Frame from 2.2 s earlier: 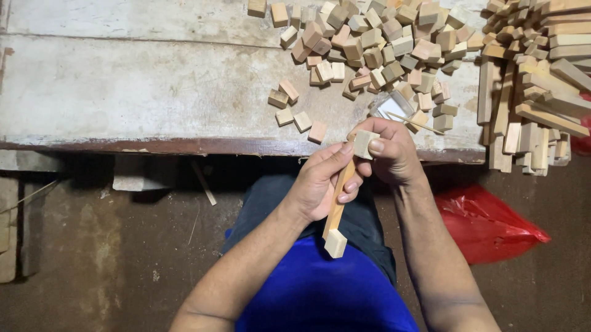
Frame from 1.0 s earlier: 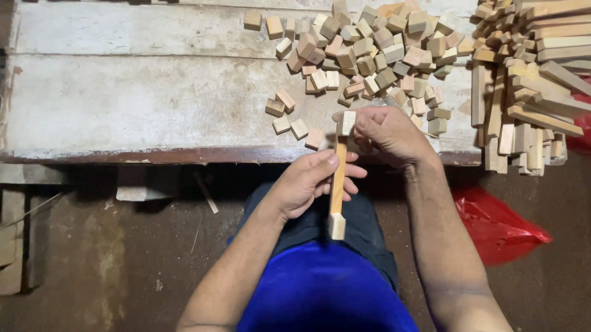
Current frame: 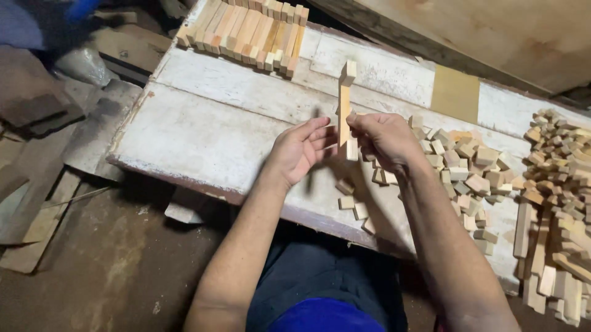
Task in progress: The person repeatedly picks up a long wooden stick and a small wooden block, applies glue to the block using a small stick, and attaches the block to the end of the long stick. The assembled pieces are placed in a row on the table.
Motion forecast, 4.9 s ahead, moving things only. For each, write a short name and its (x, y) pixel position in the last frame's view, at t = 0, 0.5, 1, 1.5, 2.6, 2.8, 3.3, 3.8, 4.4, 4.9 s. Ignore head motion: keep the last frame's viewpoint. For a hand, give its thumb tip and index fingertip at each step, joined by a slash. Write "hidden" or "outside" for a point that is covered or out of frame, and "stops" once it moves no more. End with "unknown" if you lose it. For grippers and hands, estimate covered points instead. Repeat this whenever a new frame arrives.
orange wooden stick with pale end blocks: (345, 111) (313, 46) (308, 47) (308, 48) (299, 62) stops
long pale wooden stick: (540, 242) (540, 242) (540, 242) (540, 242) (540, 242) (540, 242) (540, 242) (536, 253) (470, 244) (399, 245)
left hand: (321, 120)/(330, 120) (306, 95)/(304, 94) (310, 92)/(308, 92) (313, 89)/(312, 88) (355, 120)/(357, 114) (402, 173)/(402, 163) (501, 292)/(497, 275) (501, 293)/(494, 278) (498, 258)/(492, 254) (415, 237)/(419, 231)
right hand: (350, 121)/(357, 134) (318, 51)/(321, 60) (312, 50)/(319, 58) (309, 53)/(315, 59) (360, 88)/(368, 100) (426, 158)/(424, 156) (530, 277)/(533, 273) (529, 268)/(533, 276) (481, 314)/(487, 309) (458, 253)/(457, 248)

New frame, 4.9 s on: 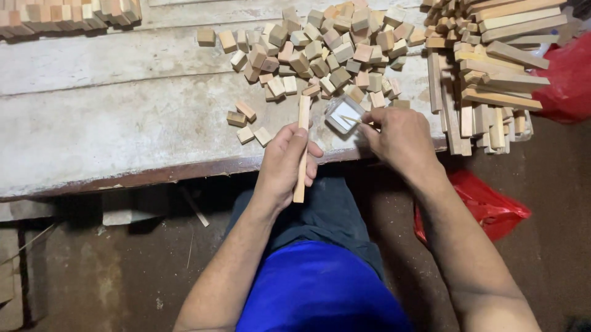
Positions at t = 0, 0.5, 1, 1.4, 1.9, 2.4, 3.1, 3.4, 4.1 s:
long pale wooden stick: (302, 149) (301, 156) (308, 158) (314, 161) (314, 161) (313, 162) (301, 154) (299, 154) (302, 132)
thin glue applicator stick: (364, 123) (358, 121) (371, 122) (358, 122) (354, 126) (354, 128) (361, 121) (357, 121) (344, 165)
left hand: (303, 134)/(312, 127) (302, 137)/(307, 129) (310, 140)/(315, 131) (317, 141)/(325, 133) (318, 142)/(325, 133) (316, 142)/(323, 134) (296, 133)/(312, 129) (294, 132)/(309, 128) (291, 110)/(308, 106)
right hand: (364, 132)/(364, 127) (364, 124)/(364, 127) (374, 121)/(369, 127) (372, 127)/(369, 129) (368, 129)/(366, 134) (367, 130)/(365, 133) (368, 123)/(368, 121) (357, 122)/(356, 121) (353, 163)/(351, 162)

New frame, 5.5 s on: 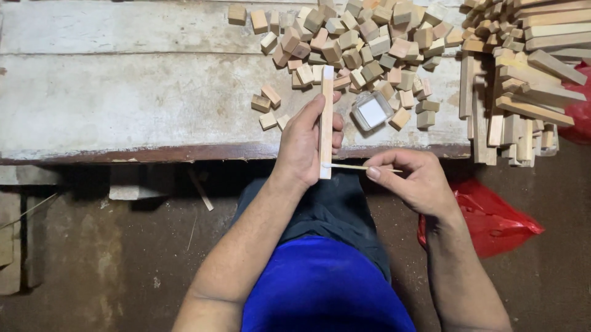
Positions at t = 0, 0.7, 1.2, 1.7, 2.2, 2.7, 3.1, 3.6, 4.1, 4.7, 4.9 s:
long pale wooden stick: (327, 123) (332, 137) (342, 155) (339, 156) (323, 148) (308, 147) (266, 140) (261, 136) (292, 147) (322, 155) (322, 159)
thin glue applicator stick: (362, 168) (380, 133) (388, 120) (381, 124) (410, 117) (389, 115) (394, 116) stops
small tan wooden block: (291, 40) (291, 40) (291, 40) (291, 40) (291, 40) (291, 40) (291, 40) (289, 39) (345, 119) (370, 137) (367, 141)
left hand: (324, 96)/(338, 95) (332, 113)/(349, 112) (346, 130)/(362, 126) (342, 131)/(360, 129) (324, 125)/(341, 122) (307, 121)/(321, 117) (262, 114)/(274, 107) (263, 115)/(273, 120) (310, 132)/(313, 105) (363, 165)/(344, 117) (368, 172)/(348, 121)
right hand: (367, 170)/(365, 164) (396, 139)/(396, 133) (397, 124)/(399, 118) (388, 127)/(390, 120) (412, 115)/(415, 110) (370, 98)/(372, 92) (299, 97)/(304, 80) (284, 47)/(292, 31) (352, 133)/(357, 101) (372, 146)/(379, 117) (369, 151)/(375, 123)

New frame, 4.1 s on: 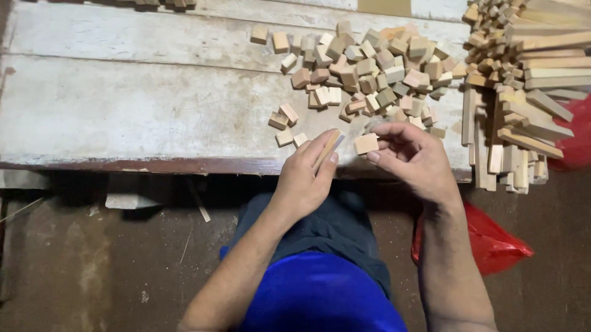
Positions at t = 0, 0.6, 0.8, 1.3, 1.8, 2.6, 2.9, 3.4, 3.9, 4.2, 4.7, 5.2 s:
long pale wooden stick: (314, 168) (345, 178) (345, 182) (335, 185) (332, 187) (334, 188) (342, 196) (352, 203) (352, 215) stops
small tan wooden block: (366, 144) (393, 163) (390, 167) (379, 171) (376, 171) (380, 173) (382, 175) (383, 176) (381, 176) (380, 177) (383, 178) (385, 182)
left hand: (333, 154)/(336, 129) (385, 190)/(369, 143) (389, 197)/(373, 147) (378, 191)/(370, 152) (376, 190)/(368, 157) (374, 190)/(371, 161) (384, 191)/(376, 170) (389, 189)/(387, 173) (369, 171)/(381, 185) (369, 175)/(380, 186) (372, 175)/(379, 188) (374, 178)/(382, 191)
right hand: (372, 158)/(377, 128) (393, 172)/(400, 145) (391, 176)/(397, 150) (381, 182)/(386, 156) (374, 174)/(372, 164) (371, 169)/(371, 168) (385, 180)/(379, 149) (385, 172)/(377, 157) (384, 173)/(374, 161) (384, 175)/(371, 164) (384, 177)/(369, 162) (382, 187)/(368, 171)

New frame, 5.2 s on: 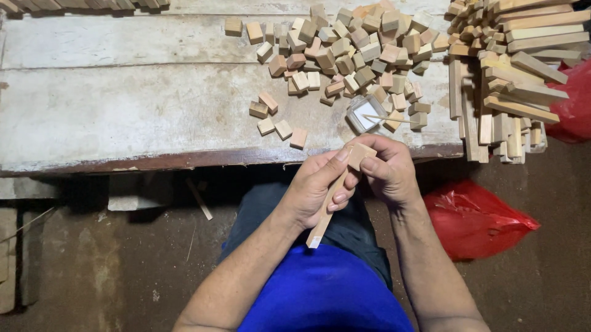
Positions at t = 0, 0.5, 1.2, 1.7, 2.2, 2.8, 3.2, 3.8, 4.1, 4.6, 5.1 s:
long pale wooden stick: (332, 196) (330, 189) (327, 189) (332, 180) (318, 165) (307, 177) (305, 204) (260, 175) (255, 176) (287, 193) (292, 202)
small tan wooden block: (361, 157) (344, 138) (339, 137) (339, 126) (311, 111) (265, 159) (268, 237) (261, 221) (251, 221) (276, 242) (279, 250)
small pinkish wooden block: (277, 65) (277, 65) (277, 65) (277, 65) (277, 65) (277, 65) (277, 65) (276, 69) (282, 99) (313, 155) (316, 164)
left hand: (348, 153)/(358, 167) (335, 140)/(348, 149) (328, 135)/(343, 145) (333, 153)/(354, 153) (308, 138)/(326, 130) (271, 138)/(312, 150) (308, 204)/(320, 187) (258, 152)/(265, 141) (260, 147)/(263, 136) (301, 169)/(304, 148) (326, 181)/(320, 158)
right hand: (360, 163)/(348, 150) (340, 135)/(337, 141) (332, 137)/(334, 141) (336, 124)/(336, 128) (346, 132)/(343, 140) (326, 186)/(332, 189) (308, 175)/(317, 171) (293, 79)/(286, 65) (302, 113)/(299, 90) (328, 162)/(317, 140) (331, 171)/(317, 152)

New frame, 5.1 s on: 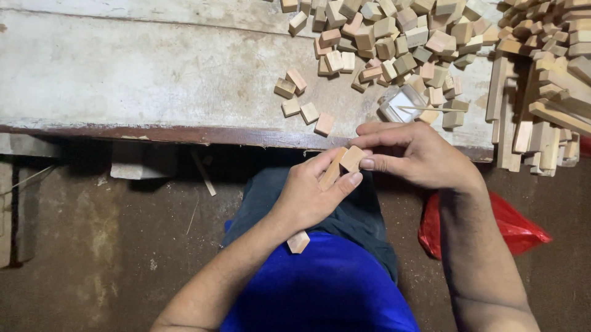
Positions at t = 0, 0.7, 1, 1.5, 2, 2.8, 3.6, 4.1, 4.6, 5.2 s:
long pale wooden stick: (317, 194) (316, 196) (316, 196) (319, 196) (326, 203) (328, 205) (329, 201) (336, 195) (322, 166) (296, 112)
small tan wooden block: (298, 243) (296, 245) (297, 245) (300, 244) (305, 255) (313, 262) (321, 258) (330, 252) (330, 219) (316, 163)
small pinkish wooden block: (352, 159) (349, 158) (349, 159) (351, 160) (358, 159) (355, 156) (348, 145) (352, 137) (320, 103) (275, 40)
left hand: (357, 176)/(351, 151) (355, 172)/(350, 158) (353, 173)/(349, 158) (357, 173)/(355, 162) (343, 153)/(353, 168) (342, 158)/(357, 161) (336, 142)/(353, 150) (340, 148)/(358, 154) (312, 123)/(334, 110) (275, 67)/(292, 50)
right hand: (365, 167)/(351, 144) (355, 163)/(349, 144) (356, 165)/(349, 147) (354, 163)/(342, 147) (360, 157)/(347, 156) (349, 152)/(343, 149) (337, 137)/(338, 142) (345, 136)/(345, 139) (365, 116)/(366, 135) (300, 118)/(308, 127)

